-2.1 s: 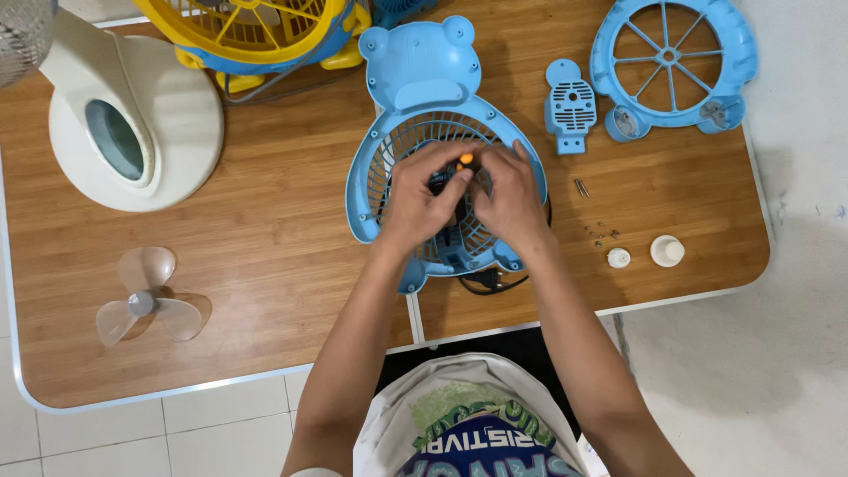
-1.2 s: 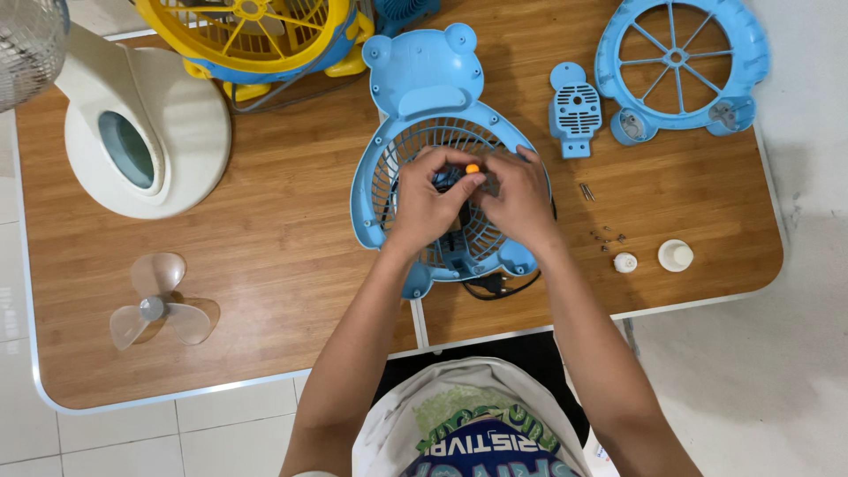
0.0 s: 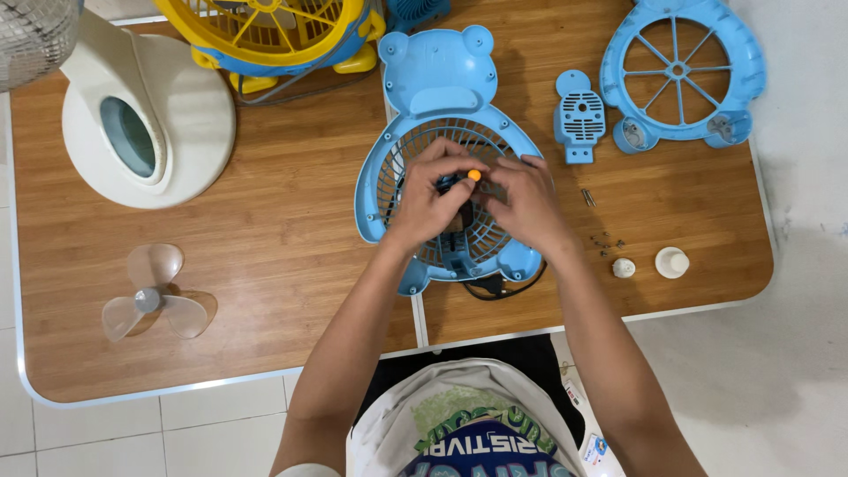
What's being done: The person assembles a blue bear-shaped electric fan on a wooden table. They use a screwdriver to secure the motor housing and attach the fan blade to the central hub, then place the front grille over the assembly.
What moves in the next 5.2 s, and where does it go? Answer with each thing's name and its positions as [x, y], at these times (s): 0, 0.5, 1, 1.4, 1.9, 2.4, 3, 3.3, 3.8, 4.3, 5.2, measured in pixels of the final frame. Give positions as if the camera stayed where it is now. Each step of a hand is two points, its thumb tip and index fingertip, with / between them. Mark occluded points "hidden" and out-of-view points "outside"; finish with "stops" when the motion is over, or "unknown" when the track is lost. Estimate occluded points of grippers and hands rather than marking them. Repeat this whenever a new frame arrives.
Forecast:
orange and black screwdriver: [466, 178] [484, 177] [481, 180] [479, 174] [476, 174] [474, 172] [478, 174] [480, 174] [475, 174] stops
left hand: [471, 184]/[481, 168] [492, 182]/[480, 162] [480, 177]/[494, 168] [497, 182]/[485, 162] [479, 172]/[500, 152] [484, 175]/[492, 162] [494, 178]/[481, 166] [491, 180]/[497, 166] [495, 179]/[473, 161] [485, 175]/[492, 165] [487, 176]/[491, 161]

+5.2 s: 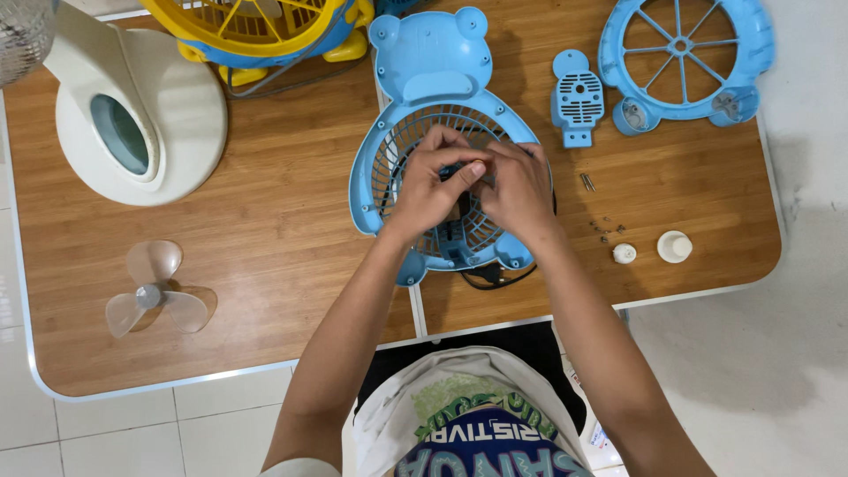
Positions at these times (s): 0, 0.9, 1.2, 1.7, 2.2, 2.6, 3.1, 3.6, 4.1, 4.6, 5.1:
orange and black screwdriver: [466, 167] [465, 164] [468, 163] [469, 162] [469, 167] [469, 167] [471, 168] [470, 169] [465, 165] [405, 131] hidden
left hand: [482, 171]/[486, 156] [480, 164]/[490, 153] [484, 166]/[471, 144] [481, 167]/[480, 152] [482, 172]/[473, 160] [484, 175]/[472, 167] [483, 175]/[474, 167] [484, 176]/[476, 166] [478, 169]/[468, 160] [421, 130]/[414, 125] [422, 189]/[427, 179]
right hand: [475, 183]/[477, 170] [475, 178]/[473, 161] [475, 180]/[471, 164] [475, 177]/[472, 159] [472, 189]/[469, 172] [491, 183]/[476, 172] [487, 183]/[481, 178] [489, 183]/[479, 177] [481, 183]/[471, 169] [468, 187]/[461, 164] [464, 189]/[461, 181]

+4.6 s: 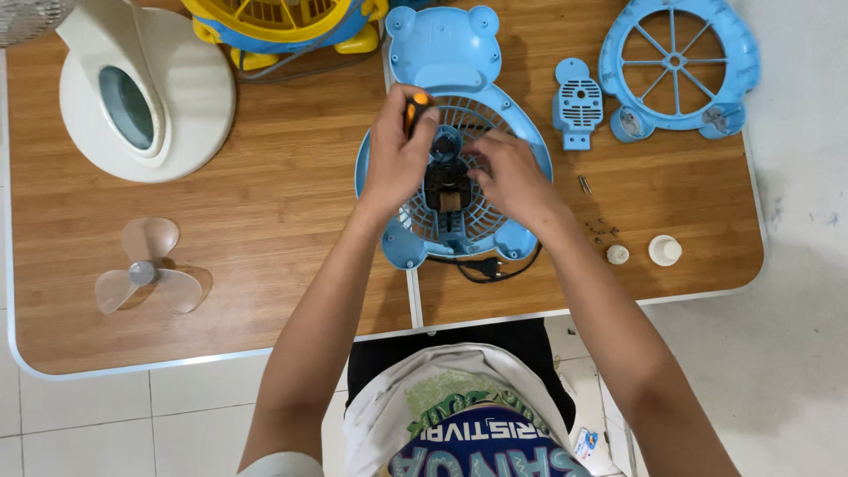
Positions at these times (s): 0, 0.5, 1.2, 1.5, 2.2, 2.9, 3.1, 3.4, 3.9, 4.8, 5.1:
orange and black screwdriver: [416, 114] hidden hidden hidden [548, 153] [555, 150] [552, 145] [522, 111] [444, 112] [441, 116] [440, 121]
small blue slotted motor cover: [578, 105] [578, 105] [578, 105] [578, 105] [595, 109] [590, 115] [598, 116] [605, 107] [576, 131] stops
left hand: [432, 113]/[425, 108] [427, 176]/[432, 167] [429, 171]/[433, 158] [430, 175]/[437, 158] [561, 161]/[543, 138] [567, 159]/[551, 144] [567, 156]/[553, 136] [533, 127]/[536, 94] [461, 124]/[455, 92] [445, 130]/[438, 105] [445, 134]/[440, 108]
right hand: [473, 175]/[467, 152] [468, 178]/[465, 170] [472, 171]/[468, 164] [493, 177]/[472, 153] [587, 146]/[627, 106] [562, 147]/[610, 114] [571, 144]/[618, 115] [574, 140]/[625, 112] [549, 160]/[595, 132] [445, 137]/[440, 116] [447, 138]/[440, 125]

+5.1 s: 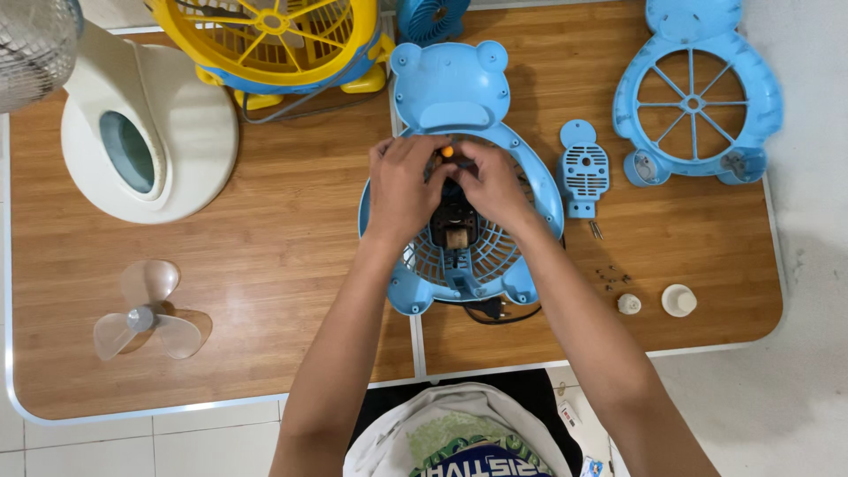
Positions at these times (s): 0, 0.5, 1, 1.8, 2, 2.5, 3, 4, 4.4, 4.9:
orange and black screwdriver: [445, 155] [445, 155] [445, 155] [445, 155] [444, 158] hidden hidden [463, 157] stops
left hand: [449, 167]/[445, 142] [450, 166]/[446, 143] [450, 166]/[446, 141] [450, 166]/[447, 144] [457, 159]/[445, 154] [456, 163]/[459, 151] [450, 163]/[459, 150] [473, 164]/[471, 144] [475, 163]/[473, 143] [476, 164]/[478, 144]
right hand: [451, 167]/[444, 153] [452, 169]/[445, 153] [453, 169]/[444, 151] [456, 170]/[448, 150] [453, 171]/[448, 158] [450, 171]/[443, 157] [451, 171]/[443, 154] [474, 169]/[468, 155] [477, 169]/[473, 161] [480, 166]/[476, 160]

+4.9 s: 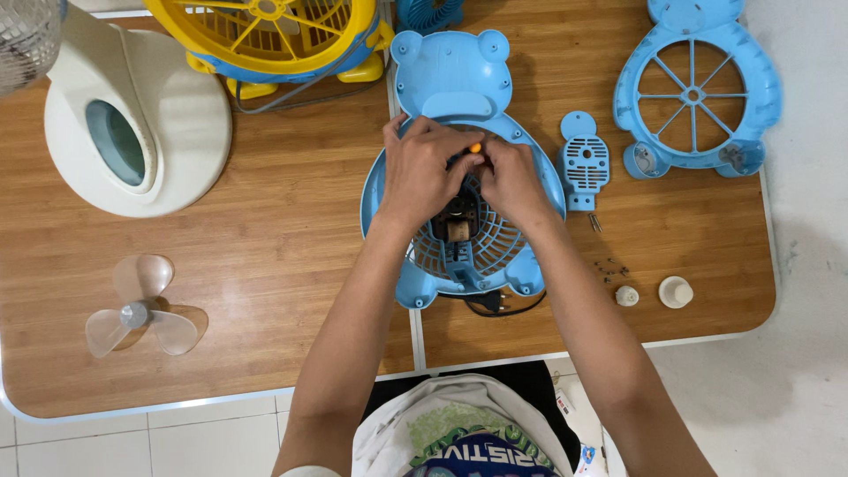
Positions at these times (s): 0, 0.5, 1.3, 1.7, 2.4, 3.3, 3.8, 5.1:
orange and black screwdriver: [470, 151] [478, 150] [468, 135] [574, 160] hidden [546, 153] [456, 178] hidden
small blue slotted motor cover: [584, 162] [584, 162] [584, 162] [596, 174] [582, 161] [621, 135] [489, 165] [463, 201]
left hand: [478, 158]/[480, 137] [474, 153]/[492, 137] [458, 104]/[477, 92] [587, 186]/[587, 147] [569, 183]/[572, 156] [563, 195]/[571, 120] [478, 218]/[468, 133] [436, 234]/[452, 175]
right hand: [481, 160]/[477, 154] [476, 164]/[472, 142] [517, 165]/[522, 133] [590, 180]/[608, 148] [554, 194]/[579, 152] [585, 168]/[635, 132] [493, 182]/[498, 151] [479, 214]/[474, 176]

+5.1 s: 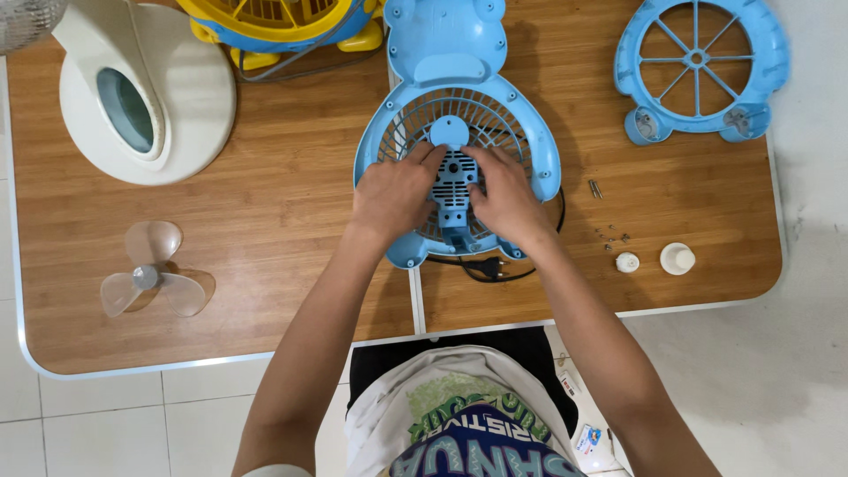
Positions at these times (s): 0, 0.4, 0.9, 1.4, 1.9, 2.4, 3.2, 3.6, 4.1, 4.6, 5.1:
right hand: [470, 186]/[463, 147] [468, 218]/[457, 141] [472, 218]/[462, 140] [466, 217]/[460, 139] [465, 215]/[462, 141] [452, 218]/[457, 136] [452, 218]/[458, 138] [455, 217]/[458, 137] [456, 219]/[462, 138] stops

